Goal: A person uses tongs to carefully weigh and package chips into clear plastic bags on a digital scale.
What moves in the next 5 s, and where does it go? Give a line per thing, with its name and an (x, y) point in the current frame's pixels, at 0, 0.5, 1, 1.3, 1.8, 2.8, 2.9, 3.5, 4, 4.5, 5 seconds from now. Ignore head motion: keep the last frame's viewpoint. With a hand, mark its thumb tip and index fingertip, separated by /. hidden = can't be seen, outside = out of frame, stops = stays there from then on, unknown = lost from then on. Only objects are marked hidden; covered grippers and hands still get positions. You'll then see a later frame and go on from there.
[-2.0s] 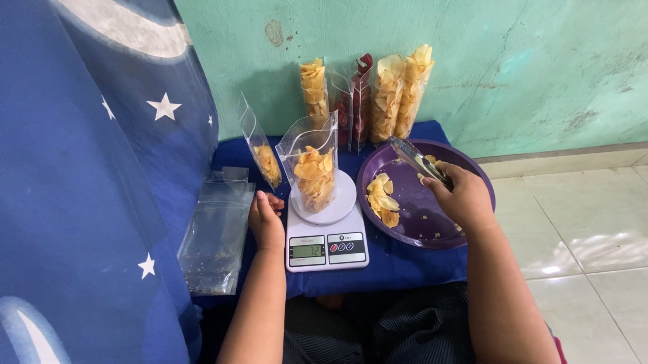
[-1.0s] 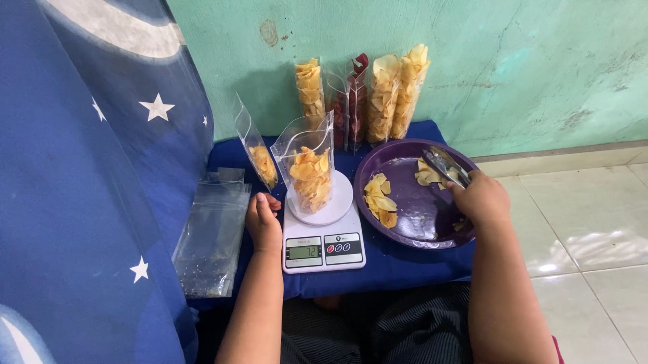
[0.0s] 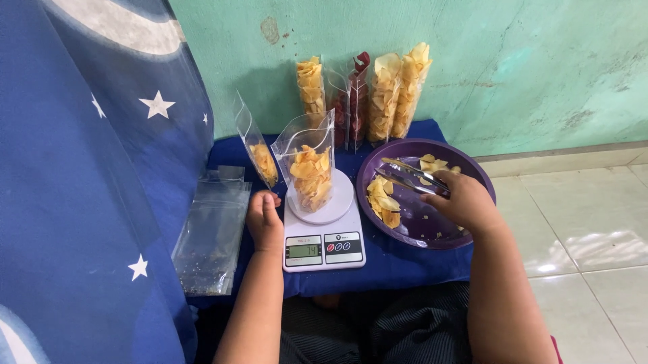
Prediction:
clear zip bag of yellow chips: (309, 168) (308, 167) (307, 165) (307, 184) stops
metal tongs: (419, 179) (423, 177) (421, 177) (427, 169) (415, 179) (412, 175) (413, 177) (440, 173) (450, 190) (439, 184) (439, 181)
left hand: (265, 193)/(275, 199) (316, 205)/(286, 178) (325, 195)/(302, 178) (283, 201)/(280, 181) (280, 205)/(277, 185) (285, 202)/(278, 185) stops
right hand: (424, 197)/(436, 176) (427, 196)/(437, 174) (424, 195)/(436, 173) (431, 187)/(438, 161) (422, 189)/(418, 170) (415, 181)/(413, 170) (414, 184)/(413, 171) (443, 183)/(441, 166) (449, 205)/(444, 181) (436, 193)/(435, 173) (431, 193)/(432, 170)

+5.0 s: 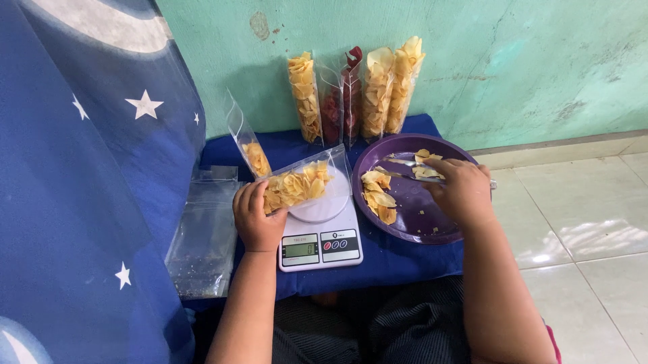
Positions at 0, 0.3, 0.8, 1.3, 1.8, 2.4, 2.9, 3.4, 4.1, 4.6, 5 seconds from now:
clear zip bag of yellow chips: (303, 182) (304, 186) (311, 192) (307, 188) (307, 189) (303, 184) (299, 180) (285, 169) (304, 164) stops
metal tongs: (433, 174) (411, 173) (384, 187) (395, 179) (397, 179) (427, 164) (436, 188) (438, 175) (424, 167) (427, 161) (424, 157)
left hand: (279, 198)/(267, 182) (280, 197)/(269, 181) (287, 196)/(279, 183) (289, 196)/(273, 182) (294, 198)/(273, 182) (282, 196)/(267, 181) (279, 194)/(264, 183) (304, 200)/(281, 187) (243, 195)/(263, 197) (252, 194)/(267, 197) (256, 193)/(268, 195)
right hand: (425, 185)/(426, 163) (413, 186)/(411, 163) (389, 193)/(381, 180) (400, 183)/(394, 173) (403, 182)/(395, 173) (431, 167)/(426, 158) (437, 202)/(434, 179) (434, 193)/(437, 163) (429, 186)/(436, 160) (424, 176)/(444, 164) (421, 169)/(443, 161)

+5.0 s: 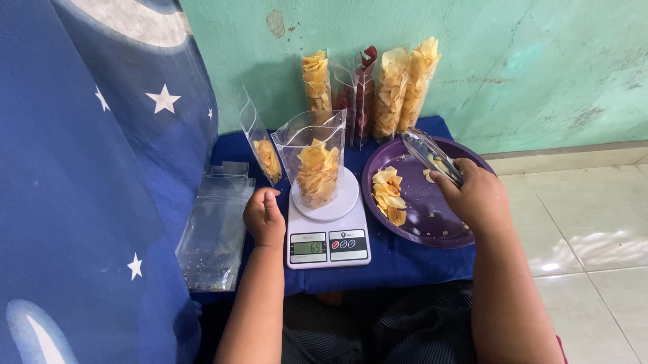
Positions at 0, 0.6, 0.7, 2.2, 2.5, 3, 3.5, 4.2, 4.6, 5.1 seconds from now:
clear zip bag of yellow chips: (315, 164) (315, 164) (315, 164) (311, 184) (315, 190) (315, 189) (310, 184) stops
metal tongs: (436, 160) (437, 160) (438, 160) (420, 178) (391, 188) (393, 186) (429, 172) (439, 179) (405, 188) (404, 187)
left hand: (267, 191)/(278, 193) (267, 191)/(278, 194) (268, 191)/(279, 194) (286, 190)/(278, 179) (286, 191)/(283, 182) (287, 192)/(281, 181) (281, 192)/(275, 179) stops
right hand: (433, 172)/(455, 164) (433, 172)/(455, 165) (433, 171)/(456, 165) (422, 189)/(420, 168) (394, 198)/(389, 180) (395, 193)/(392, 183) (433, 180)/(431, 166) (437, 198)/(435, 170) (409, 196)/(403, 182) (403, 195)/(401, 182)

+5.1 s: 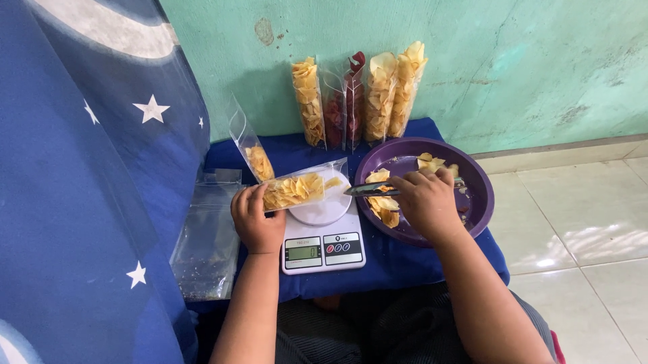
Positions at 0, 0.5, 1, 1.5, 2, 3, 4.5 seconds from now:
metal tongs: (396, 188) (432, 181) (412, 186) (381, 194) (395, 186) (397, 178) (423, 176)
right hand: (395, 196)/(393, 183) (428, 193)/(428, 172) (411, 198)/(407, 175) (383, 202)/(374, 188) (393, 193)/(392, 180) (398, 185)/(395, 170) (424, 184)/(422, 168)

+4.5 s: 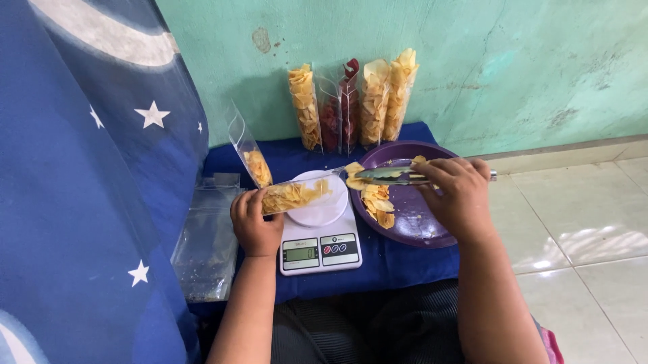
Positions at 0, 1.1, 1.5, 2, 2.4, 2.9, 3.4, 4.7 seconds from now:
clear zip bag of yellow chips: (301, 193) (301, 193) (307, 199) (303, 195) (296, 192) (266, 181) (305, 167) (308, 172)
metal tongs: (417, 176) (407, 184) (388, 193) (393, 187) (425, 179) (432, 176) (424, 177) (419, 180)
left hand: (273, 205)/(266, 190) (274, 204)/(266, 190) (279, 204)/(275, 191) (276, 202)/(269, 189) (271, 204)/(263, 189) (278, 195)/(252, 190) (325, 203)/(300, 180) (261, 193)/(274, 196)
right hand: (418, 184)/(416, 168) (409, 193)/(404, 174) (393, 194)/(382, 187) (395, 188)/(391, 183) (424, 187)/(421, 172) (428, 189)/(435, 164) (423, 191)/(434, 173) (418, 193)/(431, 173)

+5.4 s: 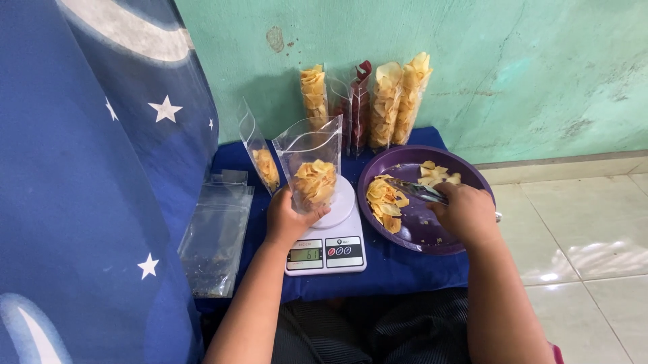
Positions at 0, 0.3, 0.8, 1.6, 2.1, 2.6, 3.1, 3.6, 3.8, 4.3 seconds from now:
clear zip bag of yellow chips: (313, 170) (312, 171) (311, 190) (318, 193) (322, 196) (319, 194) stops
metal tongs: (433, 195) (439, 194) (445, 179) (393, 190) (390, 191) (408, 189) (422, 187) (435, 187) (433, 187) (432, 182)
left hand: (328, 210)/(300, 187) (327, 203)/(305, 187) (282, 198)/(276, 183) (282, 204)/(284, 191) (281, 204)/(286, 186) (279, 202)/(282, 185) (281, 207)/(284, 183) (280, 205)/(281, 183) stops
right hand: (432, 207)/(438, 190) (434, 209)/(438, 182) (449, 194)/(448, 169) (402, 201)/(395, 183) (398, 201)/(393, 185) (419, 196)/(407, 181) (431, 192)/(422, 182) (442, 198)/(436, 178) (437, 204)/(436, 177) (433, 200)/(442, 176)

